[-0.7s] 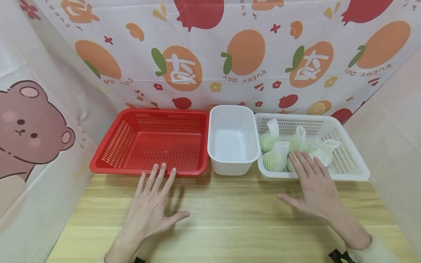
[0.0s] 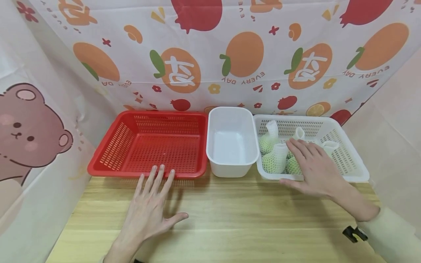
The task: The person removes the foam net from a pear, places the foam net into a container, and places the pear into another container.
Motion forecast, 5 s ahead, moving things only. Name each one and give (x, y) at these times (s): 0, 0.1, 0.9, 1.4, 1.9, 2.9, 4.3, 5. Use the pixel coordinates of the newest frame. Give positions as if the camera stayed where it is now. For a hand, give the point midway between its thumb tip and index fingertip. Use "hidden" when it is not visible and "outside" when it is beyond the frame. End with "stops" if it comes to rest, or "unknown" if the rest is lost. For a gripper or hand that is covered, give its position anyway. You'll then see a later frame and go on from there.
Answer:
right hand: (273, 162) (273, 160) (274, 152) (274, 152) (273, 153) (262, 162) (262, 163) (267, 158)

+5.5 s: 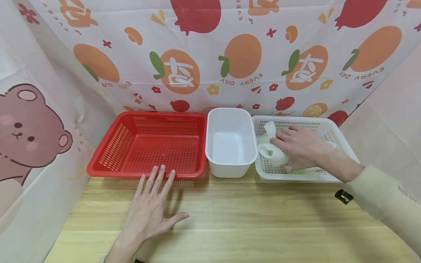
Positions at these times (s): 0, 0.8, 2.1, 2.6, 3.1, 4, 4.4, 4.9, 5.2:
green pear: (278, 155) (263, 178) (233, 209) (233, 211) (233, 212) (233, 205) (232, 202) (231, 200) (230, 198)
white foam net: (274, 154) (261, 179) (233, 210) (233, 212) (233, 212) (233, 206) (233, 203) (233, 200) (231, 199)
left hand: (170, 193) (172, 193) (175, 196) (175, 196) (175, 196) (182, 199) (190, 199) (200, 200) (207, 199)
right hand: (267, 155) (249, 179) (222, 210) (221, 213) (221, 212) (220, 207) (220, 204) (219, 202) (217, 200)

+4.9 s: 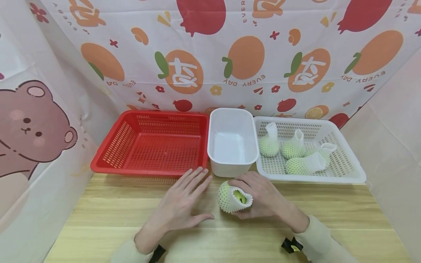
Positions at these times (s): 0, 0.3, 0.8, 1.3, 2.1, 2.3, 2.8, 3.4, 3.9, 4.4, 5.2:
left hand: (202, 198) (209, 197) (213, 198) (214, 197) (212, 199) (211, 199) (209, 198) (209, 198) (210, 198) (211, 198) (205, 194)

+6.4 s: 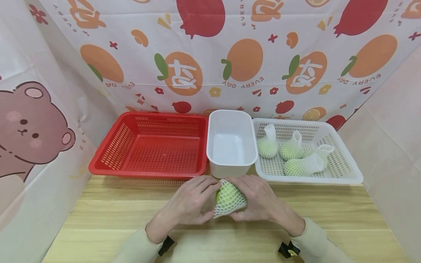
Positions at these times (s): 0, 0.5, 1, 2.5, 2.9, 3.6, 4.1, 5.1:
green pear: (229, 197) (225, 198) (222, 196) (174, 170) (165, 163) (159, 154) stops
white foam net: (230, 199) (228, 200) (226, 198) (243, 192) (243, 191) (243, 190) (242, 190) (241, 182)
left hand: (207, 198) (207, 201) (205, 198) (157, 170) (147, 164) (143, 157) (141, 153) (143, 152)
right hand: (217, 198) (214, 200) (215, 196) (235, 192) (236, 191) (235, 190) (234, 190) (235, 183)

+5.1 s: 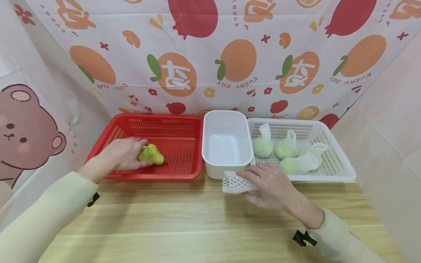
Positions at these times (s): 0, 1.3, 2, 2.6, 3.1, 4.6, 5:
white foam net: (237, 183) (234, 160) (230, 151) (221, 146) (221, 154) stops
left hand: (137, 154) (159, 164) (166, 166) (168, 168) (170, 169) stops
right hand: (231, 183) (224, 162) (220, 153) (211, 148) (233, 149) (303, 165) (302, 167)

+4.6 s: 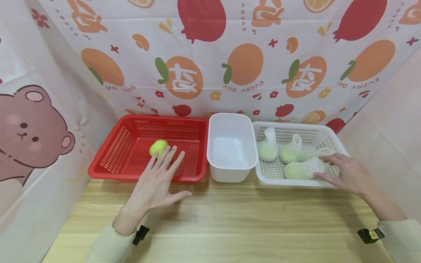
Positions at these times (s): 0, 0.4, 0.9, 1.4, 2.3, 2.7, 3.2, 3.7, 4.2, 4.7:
green pear in foam net: (303, 169) (303, 169) (300, 170) (296, 170) (289, 169) (289, 170) (286, 170) (285, 170) (288, 165) (290, 163)
right hand: (309, 169) (308, 171) (302, 171) (293, 170) (282, 170) (281, 171) (275, 172) (276, 169) (278, 165) (281, 161)

